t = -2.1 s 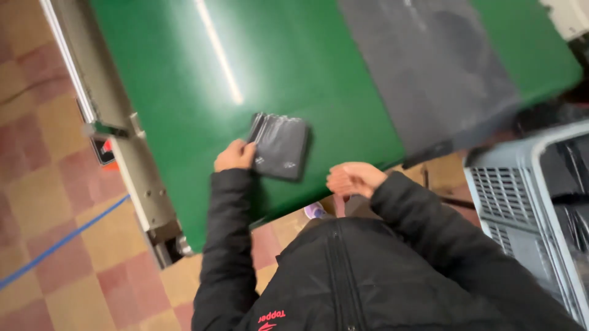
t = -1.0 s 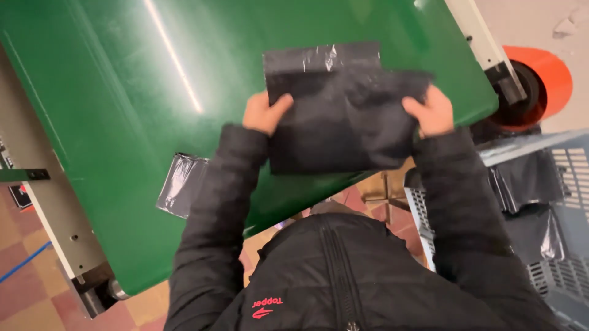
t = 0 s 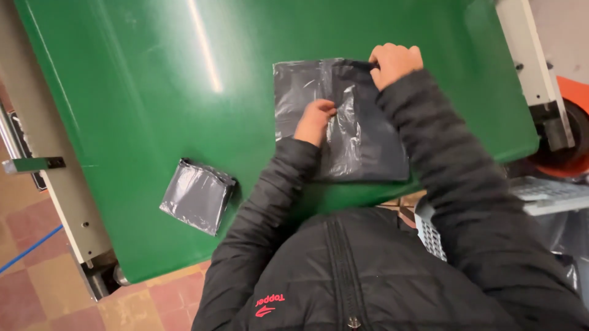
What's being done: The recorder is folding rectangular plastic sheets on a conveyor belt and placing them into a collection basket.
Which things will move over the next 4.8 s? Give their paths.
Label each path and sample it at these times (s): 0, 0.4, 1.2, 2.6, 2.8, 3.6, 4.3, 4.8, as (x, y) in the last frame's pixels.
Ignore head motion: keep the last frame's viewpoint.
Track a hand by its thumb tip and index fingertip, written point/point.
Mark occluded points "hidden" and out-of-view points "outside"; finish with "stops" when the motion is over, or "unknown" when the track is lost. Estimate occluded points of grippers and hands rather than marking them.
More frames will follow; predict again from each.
black plastic sheet: (339, 120) (356, 144) (391, 155) (206, 175) (189, 211) (455, 295) (416, 260) hidden
left hand: (323, 108)/(327, 98) (286, 130)/(291, 118) (361, 126)/(365, 156) (187, 158)/(168, 148) (179, 192)/(166, 182) (384, 295)/(394, 282) (419, 265)/(425, 240) (291, 280)/(274, 256)
right hand: (373, 70)/(377, 64) (393, 168)/(390, 165) (393, 179)/(390, 173) (215, 180)/(230, 159) (200, 225)/(205, 180) (465, 308)/(472, 301) (423, 269)/(424, 267) (409, 319)/(419, 309)

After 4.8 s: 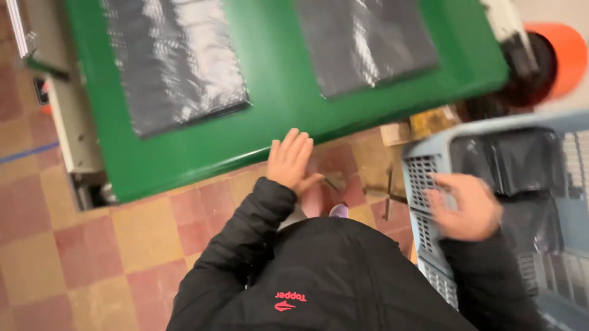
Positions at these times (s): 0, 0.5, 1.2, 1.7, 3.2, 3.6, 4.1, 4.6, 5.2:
black plastic sheet: (177, 60) (180, 80) (215, 79) (216, 73) (199, 113) (218, 114) (194, 109) (206, 101) (206, 101)
black plastic sheet: (366, 41) (366, 41) (366, 41) (366, 41) (366, 41) (366, 41) (366, 41) (364, 44) (360, 27)
left hand: (319, 176)/(309, 140) (203, 166)/(204, 156) (155, 52)/(167, 53) (178, 61)/(162, 49) (174, 147)/(171, 140) (189, 123)/(192, 131) (172, 101)/(161, 109) (343, 129)/(358, 116) (317, 10)/(316, 8)
right hand: (428, 190)/(438, 176) (254, 158)/(238, 148) (252, 35)/(251, 31) (248, 38)/(250, 23) (217, 129)/(220, 93) (228, 152)/(232, 151) (269, 157)/(259, 164) (384, 148)/(382, 137) (432, 36)/(442, 11)

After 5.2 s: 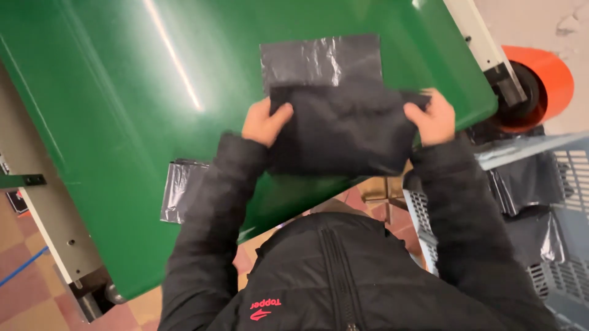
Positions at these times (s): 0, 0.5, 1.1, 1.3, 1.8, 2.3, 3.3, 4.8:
black plastic sheet: (336, 115) (322, 109) (325, 103) (327, 120) (341, 132) (365, 136) (202, 182) (450, 301)
left hand: (290, 107)/(289, 102) (266, 75)/(260, 79) (326, 104)/(319, 92) (261, 90)/(295, 94) (303, 164)/(300, 147) (329, 117)/(336, 143) (159, 189)/(152, 186) (403, 283)/(416, 265)
right hand: (406, 108)/(411, 84) (358, 51)/(365, 33) (349, 61)/(353, 49) (363, 91)/(362, 88) (372, 153)/(367, 148) (369, 168)/(365, 166) (223, 189)/(222, 170) (458, 318)/(468, 305)

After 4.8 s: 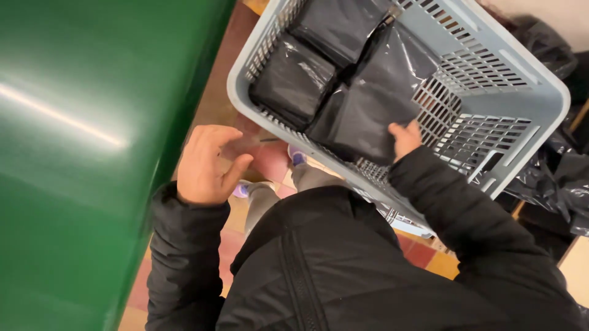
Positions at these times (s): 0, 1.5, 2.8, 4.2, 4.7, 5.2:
black plastic sheet: hidden outside (76, 182) (80, 222) (106, 194) (125, 182)
left hand: (250, 156)/(236, 132) (184, 240)/(144, 248) (34, 201)/(35, 201) (65, 265)/(39, 268) (145, 241)/(142, 238) (90, 198)/(92, 203)
right hand: (391, 126)/(396, 107) (324, 118)/(328, 91) (20, 124)/(16, 118) (120, 200)/(114, 203) (155, 227)/(134, 235) (155, 198)/(144, 192)

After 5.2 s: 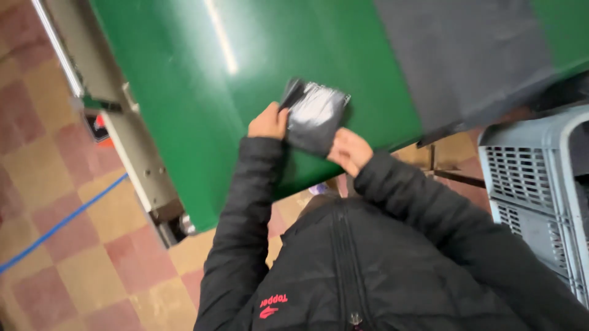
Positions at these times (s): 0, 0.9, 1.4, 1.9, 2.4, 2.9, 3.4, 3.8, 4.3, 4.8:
black plastic sheet: (315, 117) (288, 97) (288, 97) (288, 97) (288, 97) (288, 97) (288, 97) (288, 97) (288, 97) hidden
black plastic sheet: (465, 60) outside outside outside outside outside outside (496, 2) (375, 40) (261, 79)
left hand: (287, 109)/(277, 113) (450, 87)/(476, 64) outside outside (332, 29)/(358, 28) (402, 65)/(404, 44) (435, 1)/(435, 32) (453, 11)/(432, 9) (367, 44)/(348, 41) (257, 66)/(236, 68)
right hand: (338, 142)/(327, 133) (509, 88)/(511, 74) outside outside (475, 3)/outside (482, 20)/(481, 17) (457, 62)/(450, 54) (474, 47)/(464, 43) (394, 49)/(387, 30) (291, 82)/(296, 67)

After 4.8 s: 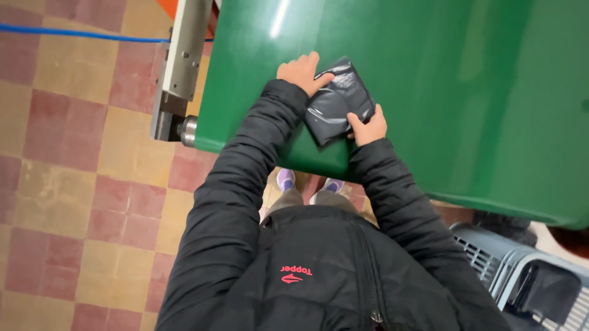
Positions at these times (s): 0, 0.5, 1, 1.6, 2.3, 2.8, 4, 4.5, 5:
black plastic sheet: (337, 101) (348, 136) (499, 298) outside hidden hidden hidden hidden hidden
black plastic sheet: hidden hidden hidden hidden outside outside (551, 188) (451, 99) (456, 88)
left hand: (333, 75)/(313, 59) (346, 115)/(337, 102) (520, 278)/(551, 263) (471, 250)/(478, 239) (388, 208)/(374, 216) (378, 221)/(380, 203) (308, 104)/(332, 132) (308, 129)/(295, 125) (347, 85)/(356, 81)
right hand: (349, 114)/(363, 105) (357, 137)/(398, 103) (514, 320)/(511, 320) outside (542, 302)/(571, 303) (388, 223)/(409, 196) (445, 136)/(444, 129) (400, 85)/(413, 65) (408, 86)/(411, 81)

